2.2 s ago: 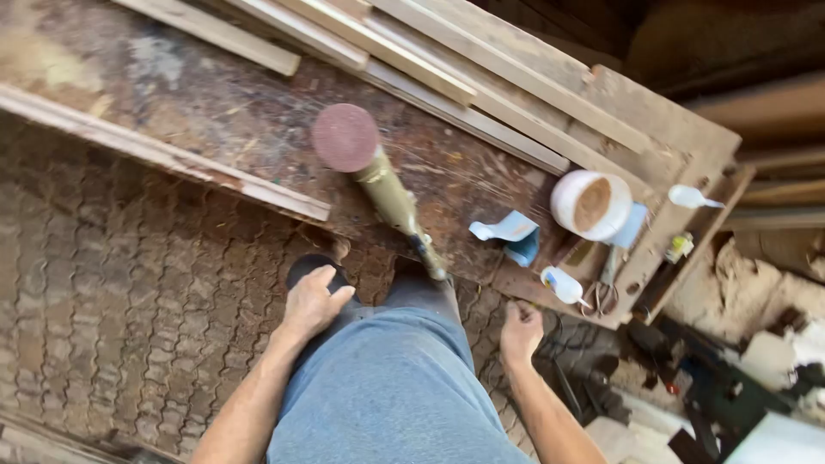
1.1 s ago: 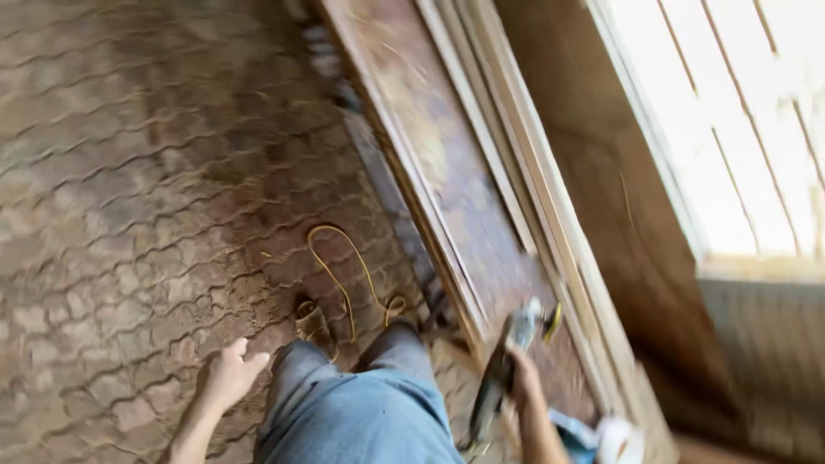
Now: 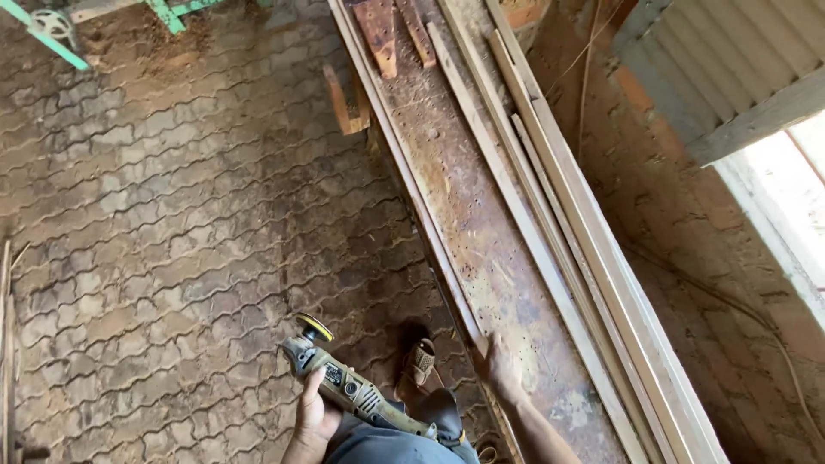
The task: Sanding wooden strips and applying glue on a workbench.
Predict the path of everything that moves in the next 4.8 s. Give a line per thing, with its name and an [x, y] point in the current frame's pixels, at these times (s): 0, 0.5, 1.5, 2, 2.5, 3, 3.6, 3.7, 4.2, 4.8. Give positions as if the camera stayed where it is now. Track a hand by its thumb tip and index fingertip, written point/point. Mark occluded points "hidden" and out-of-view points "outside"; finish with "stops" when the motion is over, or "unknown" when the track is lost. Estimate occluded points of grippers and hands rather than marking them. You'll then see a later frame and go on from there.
angle grinder with sanding disc: [346, 388] [344, 295] [324, 212] [322, 135] [296, 17] [309, 8] [336, 62] [344, 78] [380, 150] [350, 98]
long grooved wooden strip: [436, 245] [445, 220] [455, 212] [455, 212] [428, 191] [434, 208] [442, 206] stops
left hand: [320, 366]/[329, 358] [327, 269]/[343, 270] [319, 192]/[319, 205] [320, 110]/[308, 120] [305, 10]/outside outside [337, 54]/[332, 29] [345, 70]/[343, 51] [366, 141]/[377, 126] [353, 91]/[351, 73]
right hand: [473, 348]/[492, 340] [517, 426]/[528, 414] [345, 231]/[351, 212] [346, 151]/[353, 130] [443, 205]/[460, 204] [458, 217]/[468, 227] [454, 208]/[462, 214] [454, 207]/[462, 213] [452, 202]/[461, 208] [454, 201]/[463, 206]

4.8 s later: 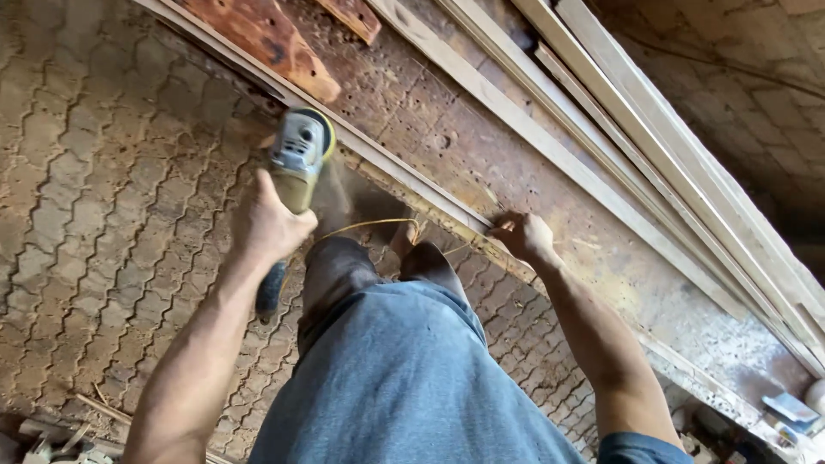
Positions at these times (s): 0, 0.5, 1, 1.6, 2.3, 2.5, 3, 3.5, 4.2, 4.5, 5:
angle grinder with sanding disc: [290, 193] [390, 241] [145, 125] [51, 45] [286, 193] [361, 235] [205, 174] [11, 3] [388, 219] [280, 155] [12, 5]
long grooved wooden strip: [464, 214] [463, 209] [450, 203] [453, 203] [457, 210] [457, 209] [451, 207] [450, 207] [472, 219] [447, 205] [443, 210]
left hand: [304, 212]/[271, 173] [382, 263]/[367, 216] [166, 146]/[113, 107] [73, 61]/[7, 18] [295, 211]/[254, 167] [358, 261]/[339, 212] [213, 197]/[193, 168] [42, 21]/outside [369, 242]/[373, 193] [282, 184]/[263, 138] [49, 35]/outside
right hand: [487, 232]/[496, 224] [481, 226]/[487, 216] [489, 240]/[495, 230] [495, 243]/[502, 234] [475, 234]/[482, 226] [475, 231]/[482, 221] [501, 261]/[514, 244] [513, 262]/[527, 250] [503, 255]/[521, 243] [507, 257]/[524, 247] [514, 266]/[531, 256]

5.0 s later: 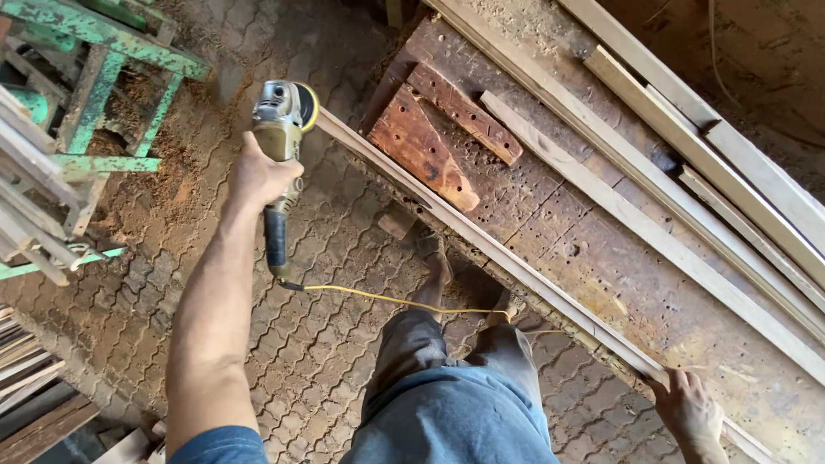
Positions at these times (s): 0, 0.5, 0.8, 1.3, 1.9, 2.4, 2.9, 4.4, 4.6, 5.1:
angle grinder with sanding disc: [277, 155] [430, 254] [564, 347] [477, 304] [424, 248] [569, 357] [586, 370] [587, 373] [619, 397] [685, 462]
long grooved wooden strip: [561, 300] [607, 325] [633, 337] [605, 320] [613, 320] [642, 340] [642, 335] [639, 335] [656, 345] [662, 351]
left hand: [295, 174]/[256, 135] [437, 276]/[416, 235] [554, 369]/[542, 317] [490, 328]/[457, 288] [442, 267]/[399, 225] [582, 378]/[545, 330] [591, 396]/[560, 343] [606, 397]/[556, 349] [633, 417]/[593, 371] outside/[664, 433]
right hand: [649, 379]/[670, 370] [641, 362]/[662, 355] [647, 362]/[667, 353] [725, 426]/[749, 407] [737, 426]/[758, 419] [721, 412]/[740, 404] [726, 415]/[743, 405] [716, 410]/[732, 401] [715, 408]/[731, 401] [746, 440]/[765, 418]

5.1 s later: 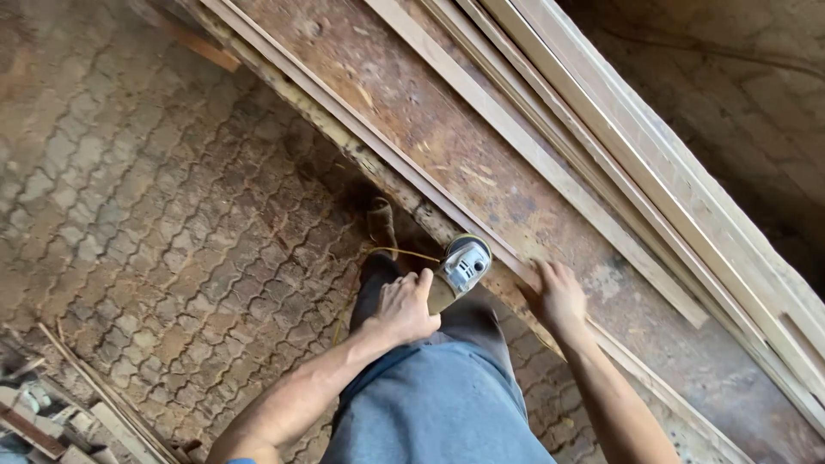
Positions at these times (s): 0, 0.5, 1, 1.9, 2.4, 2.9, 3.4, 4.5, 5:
angle grinder with sanding disc: [440, 294] [215, 107] [199, 84] [536, 323] [346, 175] [368, 206] [513, 326] [602, 393] [469, 276]
long grooved wooden strip: [445, 204] [443, 211] [440, 217] [438, 183] [439, 198] [447, 204] [487, 218] [487, 234] [486, 237]
left hand: [428, 311]/[421, 265] [233, 126]/[200, 92] [218, 101]/[183, 64] [521, 339]/[522, 295] [353, 201]/[327, 151] [375, 230]/[346, 178] [513, 347]/[496, 310] [593, 414]/[586, 371] [484, 302]/[457, 261]
right hand: [520, 286]/[538, 264] [599, 343]/[614, 331] [600, 352]/[615, 340] [584, 332]/[605, 325] [586, 338]/[607, 332] [587, 338]/[607, 332] [598, 357]/[619, 344] [671, 420]/[685, 412] [672, 419]/[688, 411]

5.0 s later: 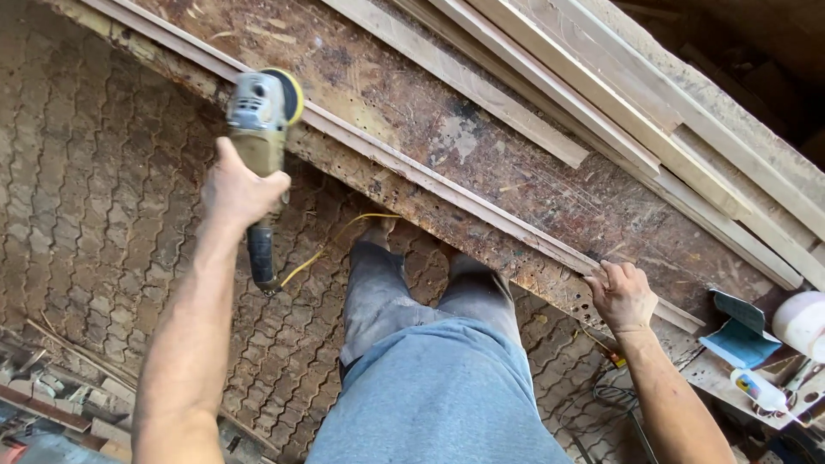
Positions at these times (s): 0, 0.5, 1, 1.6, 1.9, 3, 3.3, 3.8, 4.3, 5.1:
angle grinder with sanding disc: [258, 161] [431, 241] [408, 269] [66, 129] [83, 119] [436, 258] [311, 211] [182, 166] [343, 229] [424, 296]
long grooved wooden strip: [342, 131] [342, 127] [325, 119] [327, 118] [342, 123] [326, 125] [358, 131] [351, 133] [395, 151] [361, 145]
left hand: [281, 186]/[243, 148] [423, 267]/[405, 222] [401, 290]/[385, 254] [91, 140]/[25, 118] [107, 131]/[34, 103] [440, 283]/[407, 245] [326, 233]/[278, 195] [205, 183]/[136, 153] [360, 248]/[307, 209] [430, 322]/[406, 290]
right hand: [586, 278]/[601, 265] [584, 273]/[600, 260] [593, 266]/[606, 251] [614, 276]/[631, 263] [615, 279]/[631, 267] [592, 255]/[606, 241] [590, 256]/[604, 240] [586, 261]/[600, 246] [590, 259]/[603, 244] [539, 252]/[550, 235]

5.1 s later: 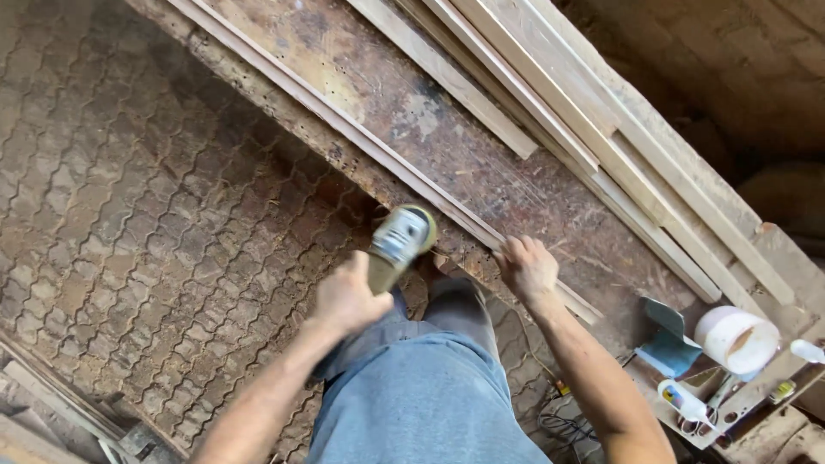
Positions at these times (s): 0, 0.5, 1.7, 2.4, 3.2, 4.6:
angle grinder with sanding disc: [380, 271] [195, 117] [449, 298] [343, 227] [488, 330] [455, 300]
long grooved wooden strip: [348, 126] [323, 110] [397, 176] [406, 187] [421, 198] [408, 178]
left hand: [381, 295]/[365, 263] [212, 135]/[178, 106] [450, 321]/[424, 282] [364, 247]/[316, 211] [495, 353]/[468, 317] [459, 321]/[433, 280]
right hand: [497, 255]/[509, 240] [508, 271]/[526, 251] [534, 291]/[545, 282] [545, 291]/[551, 286] [551, 284]/[543, 281] [556, 281]/[559, 283]

